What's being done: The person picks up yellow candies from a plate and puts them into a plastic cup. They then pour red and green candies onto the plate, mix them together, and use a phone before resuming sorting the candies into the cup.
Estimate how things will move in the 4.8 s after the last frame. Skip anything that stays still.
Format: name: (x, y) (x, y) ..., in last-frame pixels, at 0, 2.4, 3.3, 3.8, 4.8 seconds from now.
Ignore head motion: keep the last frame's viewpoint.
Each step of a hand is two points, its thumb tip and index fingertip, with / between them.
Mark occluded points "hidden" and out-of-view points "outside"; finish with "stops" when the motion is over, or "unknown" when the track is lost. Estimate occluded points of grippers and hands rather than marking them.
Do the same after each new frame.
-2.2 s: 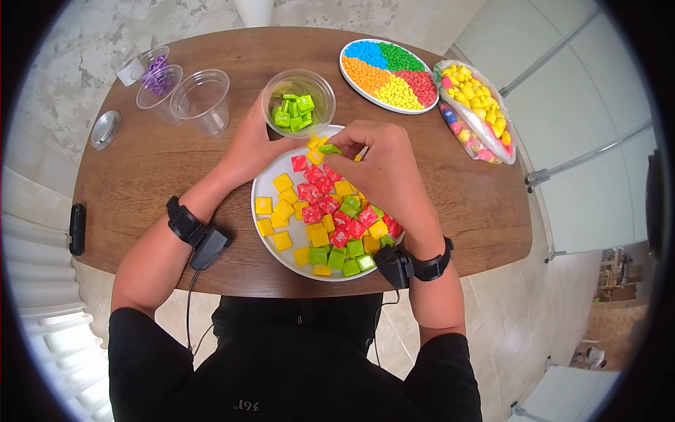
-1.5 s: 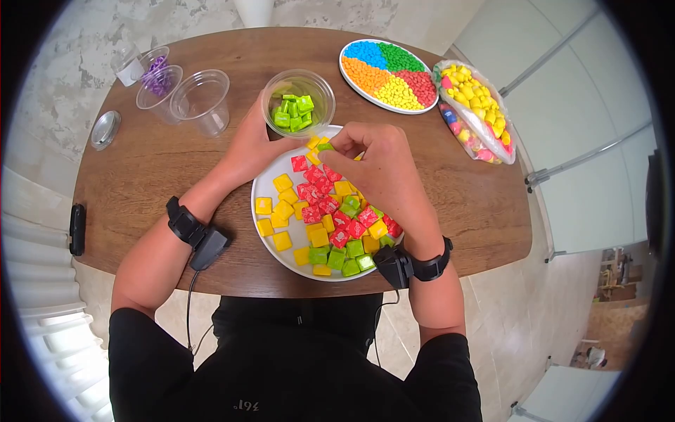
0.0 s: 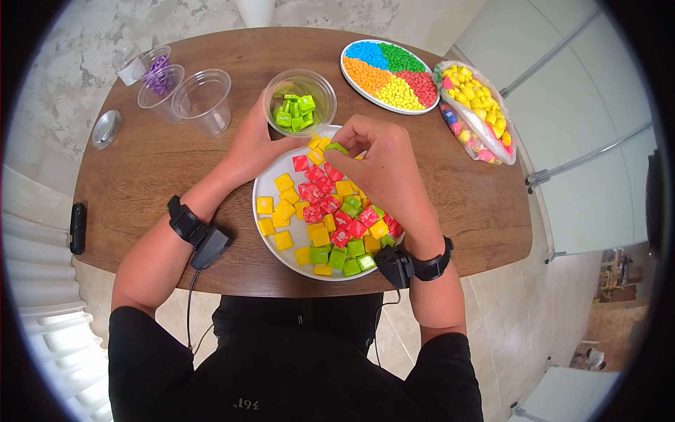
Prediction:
green square candy: (336, 149) (340, 136) (342, 139) (343, 135) (336, 143)
right hand: (330, 154)/(338, 148) (328, 143)/(340, 141) (333, 145)/(335, 132) (340, 142)/(339, 122) (341, 154)/(338, 138)

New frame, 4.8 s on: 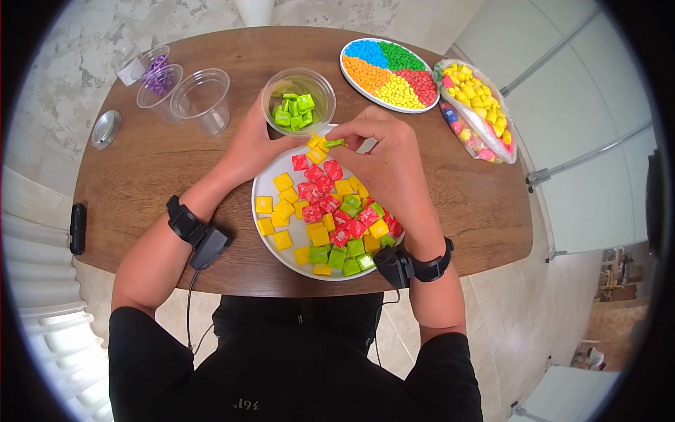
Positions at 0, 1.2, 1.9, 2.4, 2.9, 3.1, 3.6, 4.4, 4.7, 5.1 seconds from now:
green square candy: (352, 202) (352, 202) (352, 202) (352, 202) hidden hidden hidden (351, 144) (349, 120) (355, 115)
right hand: (340, 154)/(337, 137) (323, 147)/(351, 167) (343, 133)/(341, 127) (345, 172)/(351, 171) (345, 208)/(377, 197) (342, 217)/(367, 203) (336, 196)/(353, 187) (341, 155)/(353, 149) (352, 129)/(353, 119) (358, 118)/(357, 110)

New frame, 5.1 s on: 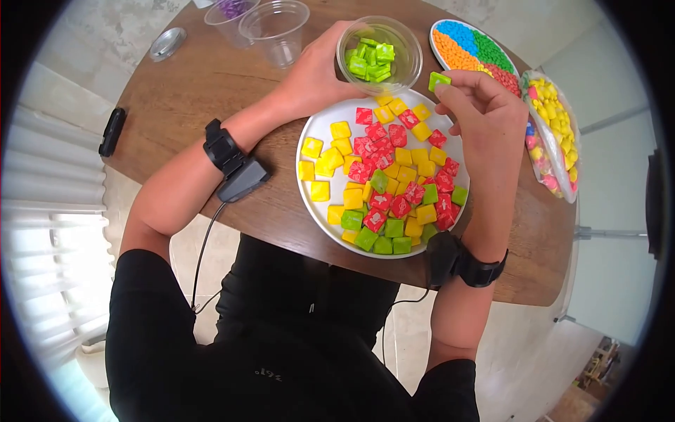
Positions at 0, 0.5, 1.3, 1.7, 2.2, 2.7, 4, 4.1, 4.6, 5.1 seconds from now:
clear plastic cup with green candies: (379, 56) (365, 40) (381, 23) (383, 49) (387, 58) (382, 51) (383, 52) (383, 52) (387, 58) (390, 59)
green square candy: (439, 81) (444, 50) (463, 57) (433, 68) (393, 66) hidden hidden hidden hidden hidden
green square candy: (459, 195) (459, 195) (459, 195) (459, 195) (459, 195) (459, 195) (430, 96) (430, 95) (418, 95) (425, 88)
left hand: (372, 91)/(371, 30) (380, 79)/(347, 24) (396, 64)/(380, 8) (385, 83)/(373, 20) (382, 94)/(384, 34) (385, 87)/(374, 32) (388, 90)/(379, 34) (387, 90)/(380, 34) (386, 92)/(386, 33) (385, 93)/(388, 35)
right hand: (440, 87)/(441, 80) (448, 57)/(450, 51) (457, 69)/(457, 52) (440, 80)/(436, 59) (431, 78)/(423, 65) (466, 134)/(467, 134) (426, 102)/(434, 98) (423, 101)/(431, 97) (412, 102)/(423, 96) (420, 95)/(430, 90)

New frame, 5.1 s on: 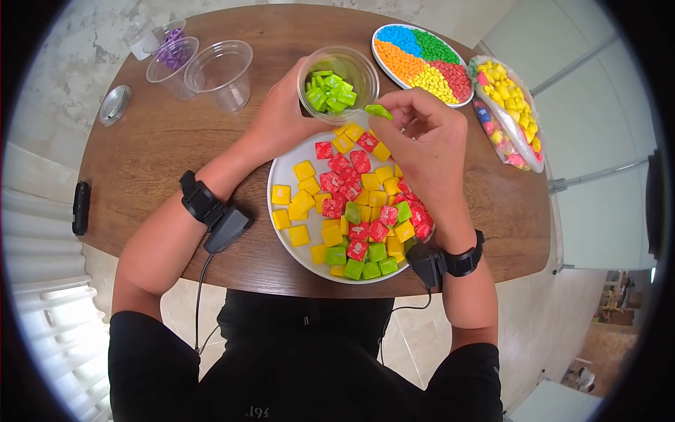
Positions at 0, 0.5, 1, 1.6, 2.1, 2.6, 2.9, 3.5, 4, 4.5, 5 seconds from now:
green square candy: (379, 112) (380, 116) (339, 73) hidden hidden hidden hidden hidden hidden hidden hidden
green square candy: (353, 212) (353, 212) (353, 212) (354, 217) (353, 179) (352, 134) (377, 105) (385, 97) (372, 98) (369, 96) (360, 98)
right hand: (375, 122)/(384, 114) (373, 124)/(392, 131) (356, 121)/(369, 127) (349, 198)/(372, 186) (352, 181)/(368, 176) (366, 124)/(362, 137) (393, 96)/(392, 120) (401, 89)/(399, 106) (392, 99)/(381, 107) (388, 101)/(376, 107) (375, 102)/(368, 111)

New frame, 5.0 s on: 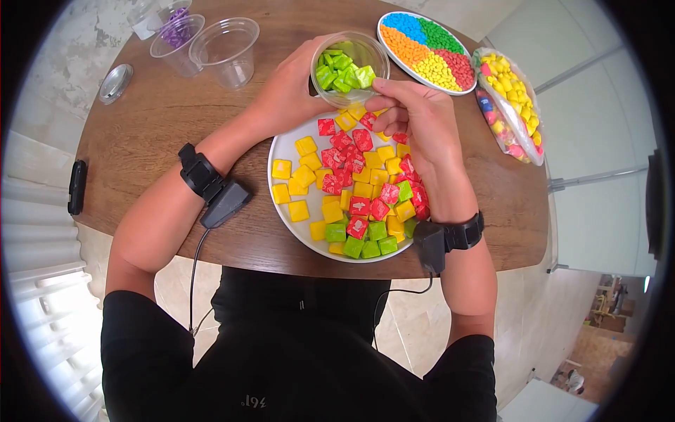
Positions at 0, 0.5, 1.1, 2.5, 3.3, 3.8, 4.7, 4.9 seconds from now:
green square candy: (365, 77) (357, 79) (346, 84) stops
green square candy: (404, 191) (404, 191) (404, 191) (368, 175) (376, 82) stops
right hand: (380, 81)/(373, 90) (374, 84)/(374, 84) (386, 120)/(389, 120) (377, 182)/(386, 173) (389, 82)/(392, 106) (387, 82)/(391, 107) (394, 79)/(391, 98) (395, 79)/(382, 84)

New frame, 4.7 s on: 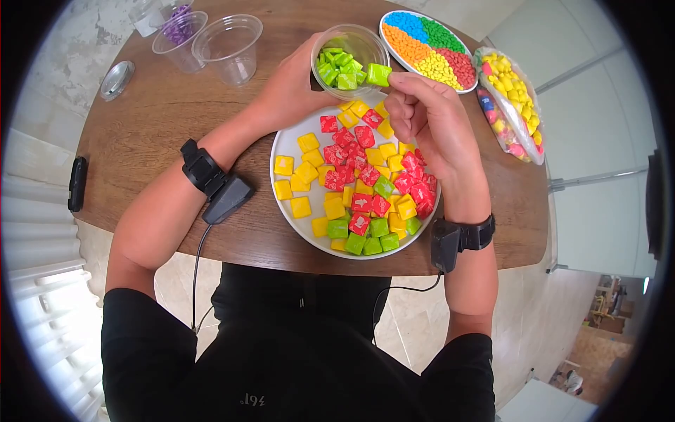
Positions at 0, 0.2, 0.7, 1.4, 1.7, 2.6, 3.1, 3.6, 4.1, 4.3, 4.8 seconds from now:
green square candy: (384, 187) (384, 187) (384, 187) (384, 187) (384, 187) (386, 192) (383, 138) (377, 75) (382, 82) (379, 80) (370, 76)
right hand: (397, 77)/(394, 96) (398, 77)/(384, 82) (392, 83)/(383, 84) (378, 134)/(382, 134) (383, 176)/(400, 170) (385, 183)/(407, 172) (368, 117)/(379, 123) (391, 66)/(391, 87) (395, 72)/(395, 95) (392, 72)/(387, 91) (388, 80)/(377, 72)

